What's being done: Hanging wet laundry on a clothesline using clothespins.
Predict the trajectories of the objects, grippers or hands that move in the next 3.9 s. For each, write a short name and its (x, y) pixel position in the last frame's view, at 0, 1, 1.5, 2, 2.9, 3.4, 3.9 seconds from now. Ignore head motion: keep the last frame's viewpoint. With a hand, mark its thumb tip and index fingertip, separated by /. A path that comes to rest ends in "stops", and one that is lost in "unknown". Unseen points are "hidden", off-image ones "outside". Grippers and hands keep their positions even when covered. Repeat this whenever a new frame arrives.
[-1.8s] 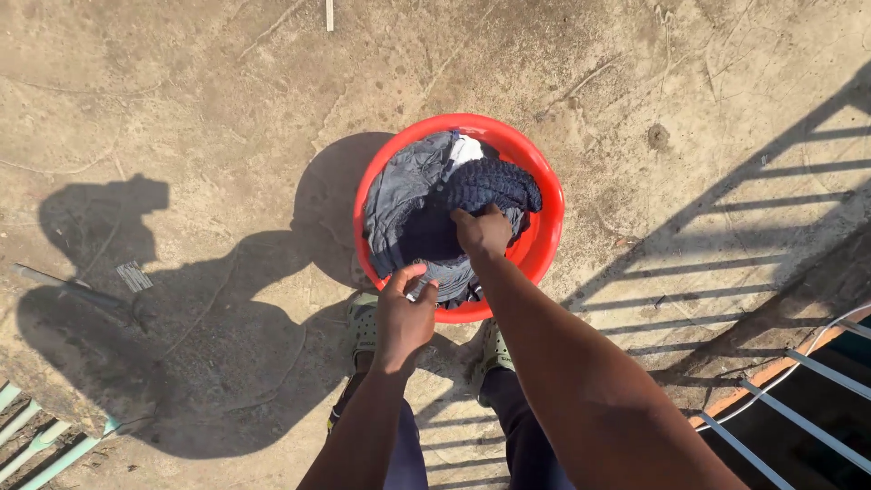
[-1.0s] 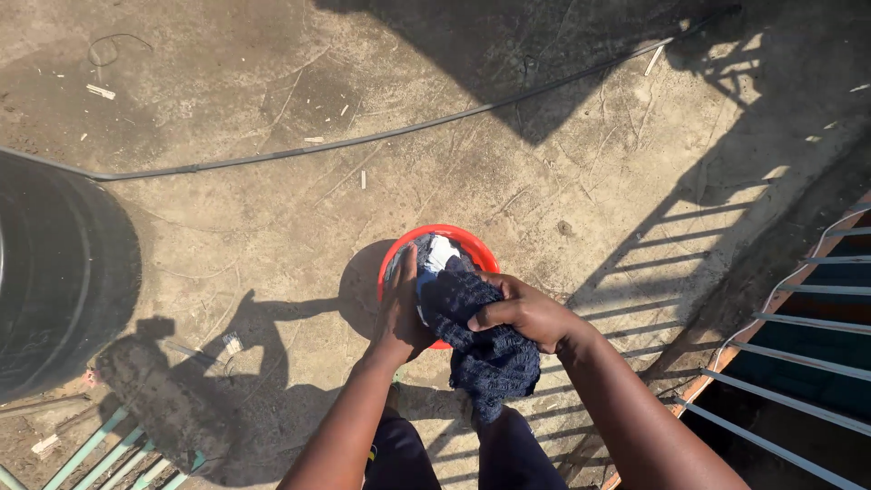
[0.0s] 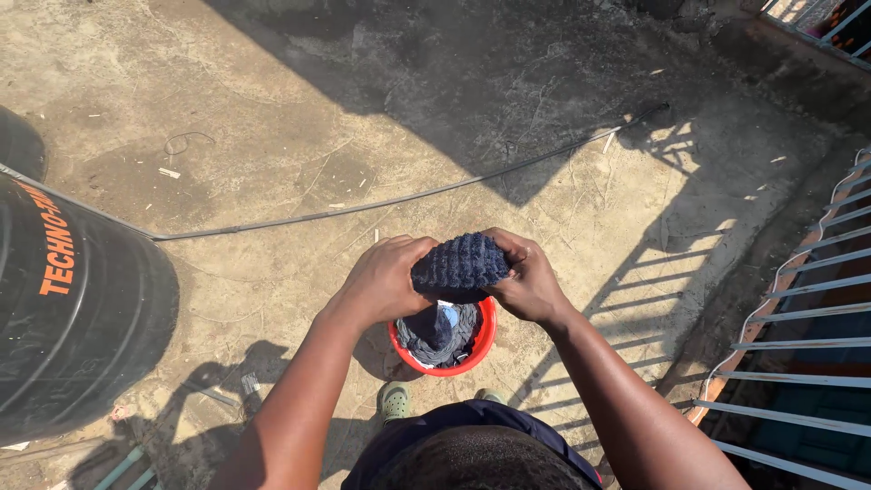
navy knitted garment with grey lining: (459, 267) (490, 332) (502, 356) (501, 373) (501, 279) (499, 360) (526, 322)
left hand: (430, 298)/(444, 247) (443, 270)/(523, 193) (461, 276)/(463, 268) (462, 305)/(492, 265) (452, 319)/(445, 304) (472, 287)/(498, 260) (458, 295)/(460, 288)
right hand: (469, 280)/(466, 257) (501, 346)/(457, 346) (447, 333)/(462, 314) (474, 317)/(478, 332) (471, 303)/(471, 276) (473, 304)/(485, 311) (467, 318)/(471, 293)

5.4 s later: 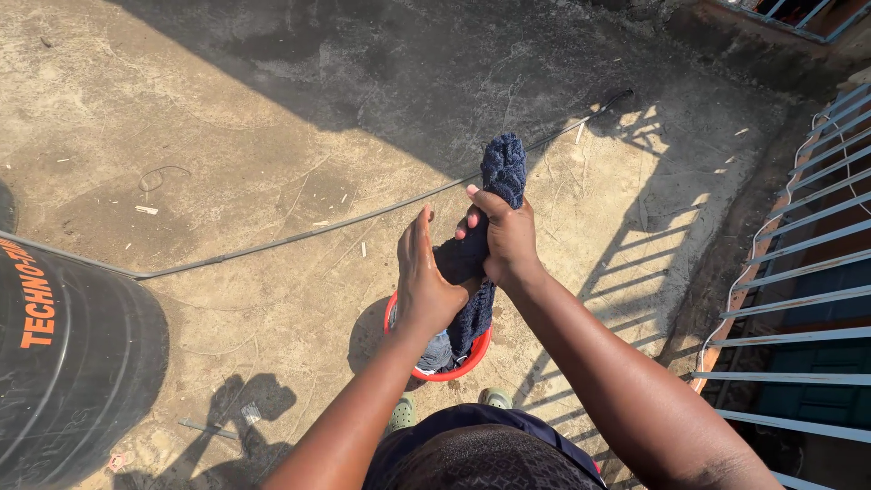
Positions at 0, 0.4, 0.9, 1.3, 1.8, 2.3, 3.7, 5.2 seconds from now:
navy knitted garment with grey lining: (483, 238) (474, 221) (442, 274) (477, 239) (470, 253) (449, 262) (463, 251) (491, 190)
left hand: (481, 275)/(427, 208) (464, 243)/(452, 243) (467, 300)/(478, 282) (473, 289)/(431, 232) (473, 290)/(465, 281) (461, 315)/(465, 305) (425, 265)/(434, 224) (496, 301)/(441, 226)
right hand: (465, 192)/(470, 202) (449, 210)/(458, 215) (442, 260)/(429, 234) (468, 212)/(478, 214) (450, 244)/(459, 249) (425, 236)/(428, 219) (456, 294)/(452, 280) (453, 212)/(452, 212)

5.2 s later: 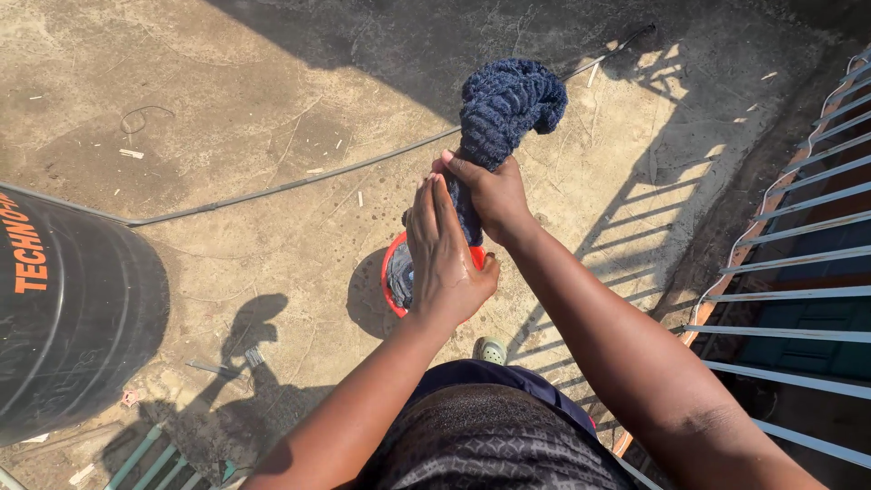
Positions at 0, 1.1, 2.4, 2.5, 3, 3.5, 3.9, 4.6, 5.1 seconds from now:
navy knitted garment with grey lining: (493, 133) (488, 152) (476, 195) (464, 205) (436, 185) (427, 201) (431, 202) (474, 227) (440, 199)
left hand: (493, 256)/(435, 174) (483, 217)/(441, 181) (481, 194)/(495, 195) (488, 185)/(498, 179) (458, 179)/(458, 193) (422, 163)/(430, 179) (446, 190)/(456, 188) (494, 242)/(515, 241) (477, 225)/(477, 205)
right hand: (449, 158)/(448, 159) (432, 175)/(439, 186) (513, 187)/(480, 213) (484, 237)/(448, 241) (445, 244)/(463, 238) (474, 233)/(479, 230) (479, 200)/(449, 211) (511, 253)/(467, 249) (445, 283)/(454, 279)

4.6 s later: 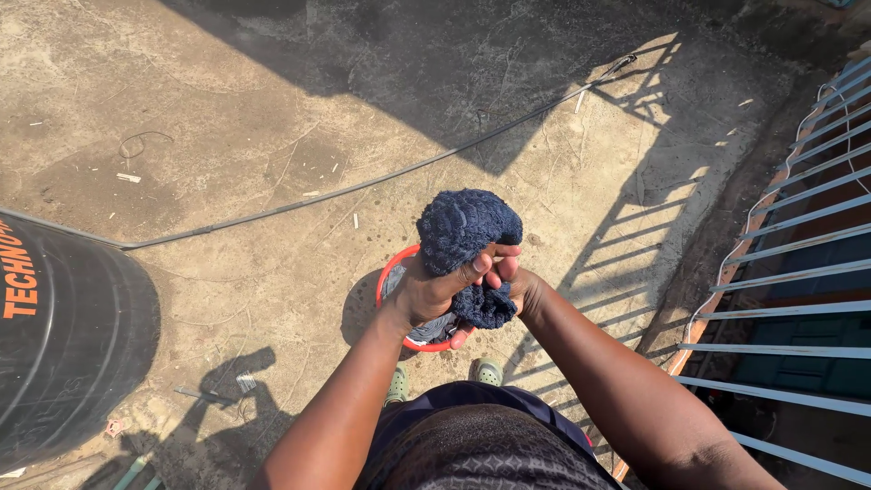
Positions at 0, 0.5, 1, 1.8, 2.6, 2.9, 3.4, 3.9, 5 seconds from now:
navy knitted garment with grey lining: (467, 245) (434, 219) (408, 230) (433, 225) (421, 214) (408, 230) (423, 225) (407, 273) outside
left hand: (485, 259)/(506, 258) (470, 243)/(469, 225) (438, 227)/(430, 229) (436, 209)/(445, 226) (457, 221)/(448, 222) (433, 231)/(424, 231) (444, 220)/(446, 228) (428, 291)/(419, 263) outside
right hand: (503, 271)/(461, 267) (439, 301)/(448, 297) (437, 267)/(446, 251) (481, 207)/(441, 235) (431, 271)/(437, 261) (436, 273)/(450, 248) (444, 271)/(455, 225) (440, 257)/(415, 226) (3, 422)/(35, 355)

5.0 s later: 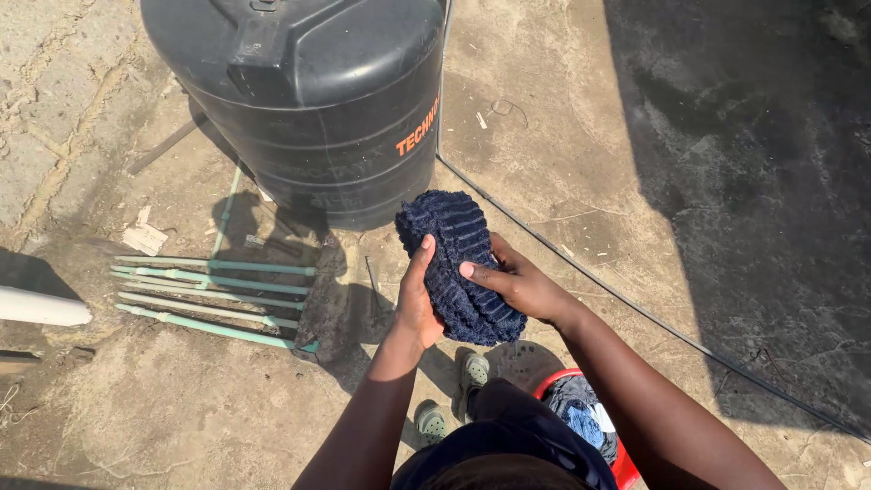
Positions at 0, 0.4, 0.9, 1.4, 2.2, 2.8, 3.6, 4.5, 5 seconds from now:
navy knitted garment with grey lining: (457, 264) (421, 151) (385, 46) outside outside outside outside (199, 9) (202, 157)
left hand: (424, 239)/(459, 233) (417, 151)/(411, 150) (398, 35)/(401, 43) outside outside outside outside (254, 63)/(217, 81) (250, 266)/(260, 261)
right hand: (471, 268)/(493, 238) (423, 133)/(414, 133) (408, 49)/(400, 45) outside outside outside outside outside (88, 76)/(93, 105)

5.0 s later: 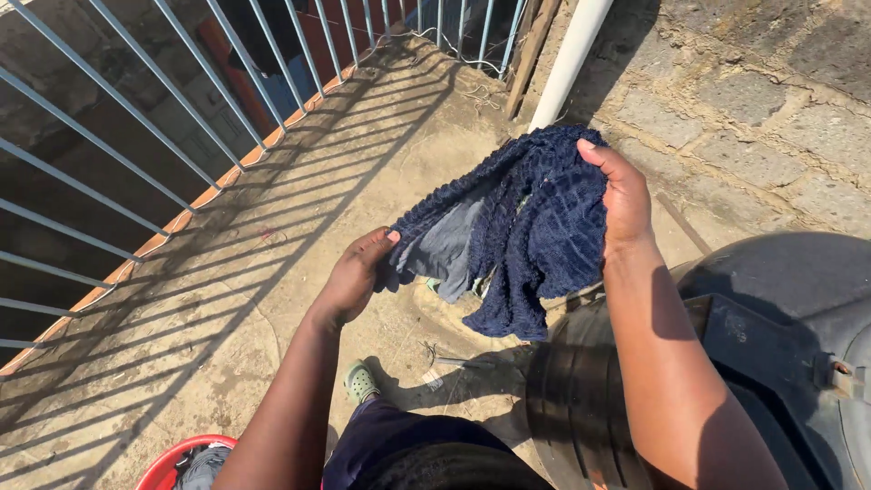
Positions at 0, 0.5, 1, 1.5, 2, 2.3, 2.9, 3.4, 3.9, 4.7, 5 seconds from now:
navy knitted garment with grey lining: (506, 225) (233, 176) (133, 173) (118, 106) (80, 75) (75, 84) (55, 67) (59, 65) (35, 6) outside outside
orange and white clothespins: hidden (347, 155) (182, 101) (110, 13) outside (164, 0) outside outside hidden hidden hidden
left hand: (395, 237)/(406, 248) (155, 151)/(158, 122) (117, 182)/(96, 141) (115, 143)/(120, 151) outside/(6, 134) (4, 97)/outside (22, 133)/(42, 138) outside (60, 53)/outside outside outside
right hand: (586, 144)/(558, 145) (310, 189)/(340, 159) (152, 124)/(154, 106) (82, 38)/(77, 16) (119, 10)/(111, 7) (143, 12)/(167, 22) outside outside outside (157, 16)/outside outside

